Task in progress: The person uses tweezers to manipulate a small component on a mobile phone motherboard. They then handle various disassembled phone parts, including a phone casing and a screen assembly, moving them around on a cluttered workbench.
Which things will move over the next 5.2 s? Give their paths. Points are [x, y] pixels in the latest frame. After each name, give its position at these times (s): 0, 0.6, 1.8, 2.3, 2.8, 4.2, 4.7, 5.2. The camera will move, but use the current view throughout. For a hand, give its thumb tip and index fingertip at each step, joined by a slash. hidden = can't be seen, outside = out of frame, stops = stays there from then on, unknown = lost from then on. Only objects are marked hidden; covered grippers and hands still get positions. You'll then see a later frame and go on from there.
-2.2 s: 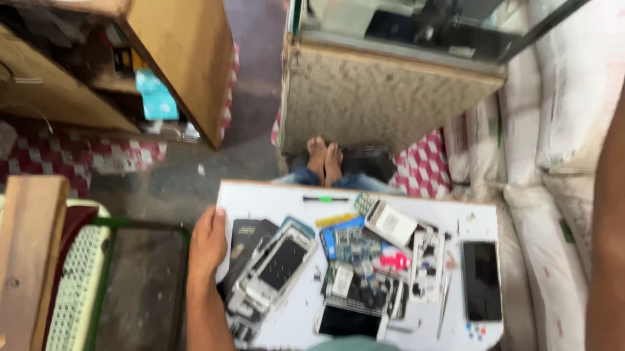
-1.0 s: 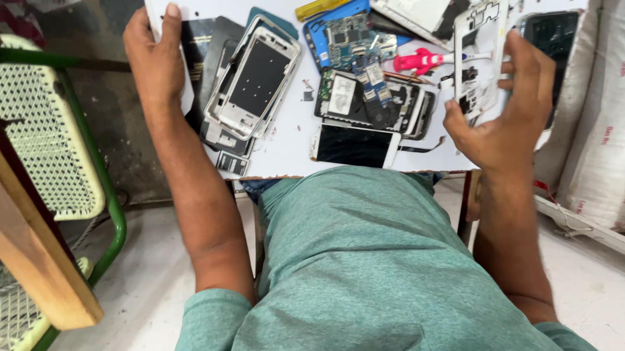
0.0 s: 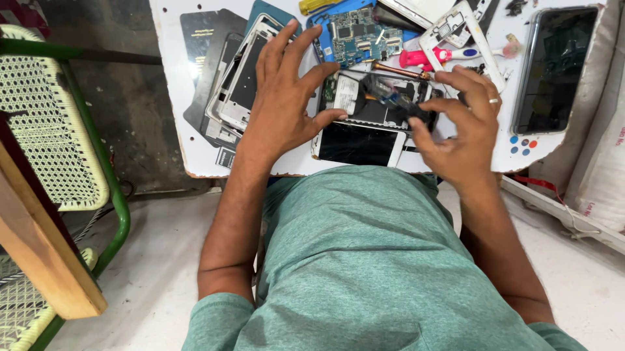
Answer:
white plastic phone mid-frame: [462, 49] [462, 49] [460, 71] [520, 74] [387, 142] [434, 122] [427, 131] [464, 66]
narrow blue motherboard with black end: [398, 100] [464, 114] [443, 166] stops
black phone chassis with orange flex cable: [373, 99] [372, 112] [265, 62] [289, 69] [282, 83] stops
left hand: [345, 117]/[337, 69] [344, 128]/[336, 89] [252, 59]/[247, 32] [300, 91]/[292, 56] [328, 128]/[374, 113] unknown
right hand: [415, 122]/[427, 112] [503, 110]/[516, 88] [449, 98]/[492, 53] [556, 74]/[557, 69] [396, 142]/[403, 132] [445, 124]/[453, 105] [432, 136]/[433, 116] [484, 90]/[487, 76]

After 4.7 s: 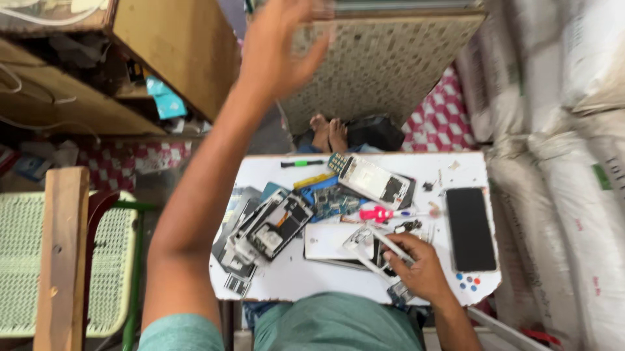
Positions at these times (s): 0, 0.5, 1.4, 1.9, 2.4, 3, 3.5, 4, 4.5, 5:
white plastic phone mid-frame: [379, 252] [385, 210] [409, 204] [399, 207] [351, 242] [353, 222] [358, 237] [359, 258] [389, 222] [331, 243]
white phone back cover: [337, 242] [334, 229] [337, 252] [315, 242] [338, 264] [359, 255] [342, 251] [350, 256] [332, 244] [333, 244]
left hand: [327, 69]/[319, 54] [326, 255]/[319, 225] [329, 276]/[329, 230] [308, 243]/[320, 210] [320, 224]/[359, 228] [356, 249]/[366, 221] [322, 225]/[351, 211] [356, 256]/[361, 217] [297, 216]/[338, 203] [319, 226]/[336, 202]
right hand: [386, 256]/[385, 242] [399, 223]/[402, 216] [419, 218]/[416, 209] [398, 232]/[402, 224] [350, 263]/[339, 256] [353, 260]/[362, 245] [343, 268]/[355, 251] [348, 285]/[361, 269] [412, 264]/[425, 236] [351, 278]/[358, 240]

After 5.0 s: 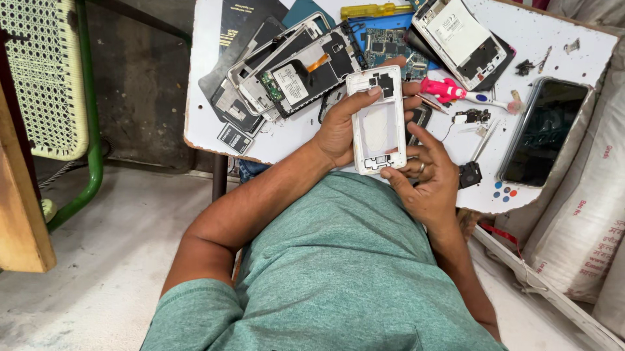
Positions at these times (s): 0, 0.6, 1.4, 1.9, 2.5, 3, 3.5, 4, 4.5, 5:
white plastic phone mid-frame: [377, 120] [377, 119] [384, 117] [387, 120] [387, 122] [397, 136] [398, 138] [417, 120] [417, 116] [413, 122]
white phone back cover: [377, 122] [377, 121] [384, 120] [387, 122] [387, 124] [398, 138] [399, 140] [418, 124] [418, 120] [413, 125]
left hand: [376, 92]/[402, 62] [389, 107]/[396, 60] [357, 77]/[406, 59] [388, 85]/[387, 83] [390, 88]/[379, 89] [402, 96]/[391, 101] [404, 97]/[393, 102] [388, 86]/[400, 95] [389, 93]/[397, 98] [389, 95]/[393, 101]
right hand: [385, 169]/[412, 126] [362, 174]/[402, 126] [370, 167]/[414, 122] [384, 159]/[419, 113] [394, 153]/[419, 118] [427, 134]/[421, 138] [426, 136]/[423, 140] [450, 126]/[441, 133] [453, 126]/[442, 129] [443, 126]/[435, 129]

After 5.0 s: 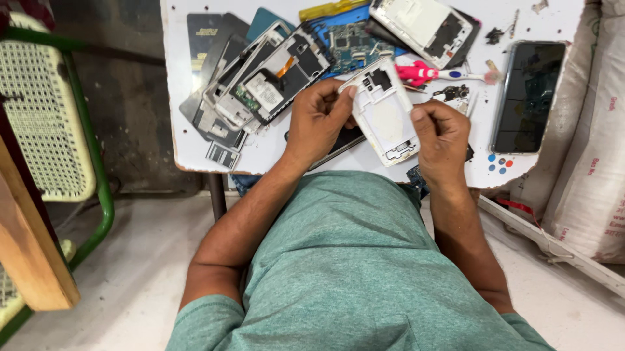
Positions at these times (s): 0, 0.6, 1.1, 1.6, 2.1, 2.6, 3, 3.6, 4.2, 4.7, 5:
white plastic phone mid-frame: [383, 111] [391, 104] [384, 96] [383, 96] [382, 96] [380, 92] stops
white phone back cover: [384, 114] [392, 107] [386, 99] [385, 99] [383, 100] [381, 95] stops
left hand: [352, 91]/[359, 95] [373, 112]/[371, 114] [369, 105]/[365, 111] [371, 109]/[371, 108] [370, 110]/[369, 109] [368, 106]/[370, 101] [369, 112]/[372, 99] stops
right hand: [414, 110]/[409, 114] [420, 105]/[416, 108] [414, 113]/[412, 122] [415, 112]/[411, 121] [414, 111]/[411, 122] [414, 112]/[405, 115] [410, 112]/[402, 111] [407, 111]/[400, 110] [412, 112]/[415, 102] [451, 111]/[451, 102] [452, 110]/[451, 96]

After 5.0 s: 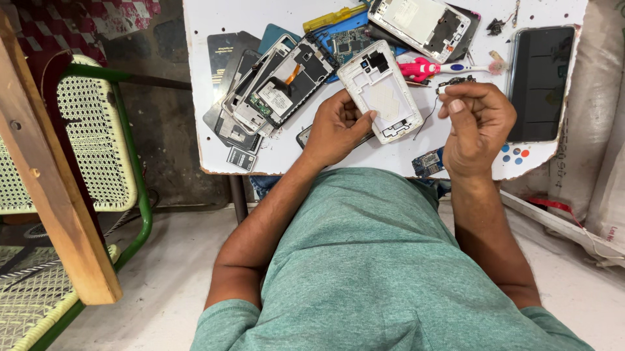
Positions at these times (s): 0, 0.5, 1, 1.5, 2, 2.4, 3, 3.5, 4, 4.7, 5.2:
white plastic phone mid-frame: [381, 93] [381, 89] [379, 88] [380, 88] [378, 91] [379, 93] [378, 107] [424, 91] [375, 107] [373, 117] [377, 117]
white phone back cover: [383, 96] [383, 92] [381, 91] [382, 91] [380, 93] [381, 95] [378, 110] [370, 109] [374, 109] [373, 119] [378, 119]
left hand: [374, 113]/[374, 100] [373, 112]/[374, 96] [370, 109]/[373, 94] [367, 105]/[374, 94] [363, 107]/[372, 95] [368, 112]/[373, 98] [372, 137]/[363, 72] [371, 144]/[361, 65] [371, 146]/[368, 73] [366, 144]/[363, 68] [355, 102]/[372, 90]
right hand: [455, 103]/[453, 90] [435, 106]/[429, 97] [421, 104]/[427, 80] [417, 103]/[414, 92] [413, 103]/[411, 92] [413, 102]/[412, 91] [400, 133]/[406, 99] [419, 142]/[427, 91] [384, 160]/[399, 99] [386, 166]/[396, 105] [394, 153]/[409, 106]

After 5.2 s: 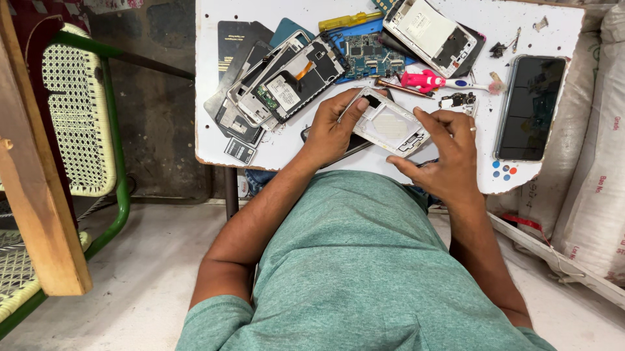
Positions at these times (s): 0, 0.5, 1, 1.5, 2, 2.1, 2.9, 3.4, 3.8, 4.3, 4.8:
white plastic phone mid-frame: [385, 122] [396, 131] [375, 135] [366, 144] [365, 139] [360, 136] [363, 131] [359, 123] stops
white phone back cover: [386, 124] [396, 132] [373, 134] [364, 144] [365, 141] [360, 138] hidden hidden hidden hidden hidden
white phone chassis with label and black front: [430, 34] [430, 34] [430, 34] [430, 36] [435, 45] [433, 47] [366, 133] [361, 123] [359, 122] stops
left hand: [366, 104]/[383, 95] [368, 107]/[381, 96] [368, 117]/[374, 73] [384, 162]/[384, 86] [381, 117]/[377, 88] [374, 110]/[372, 89] [357, 92]/[379, 74] [355, 110]/[371, 67] [373, 119]/[370, 66] [369, 121]/[372, 65] [363, 112]/[378, 73]
right hand: [395, 159]/[418, 115] [416, 130]/[426, 127] [383, 153]/[402, 135] [437, 80]/[465, 42] [434, 85]/[463, 48] [440, 81]/[460, 62] [394, 105]/[376, 102] [353, 175]/[382, 116] [354, 177]/[378, 118] [351, 175]/[374, 121] [348, 174]/[367, 122]

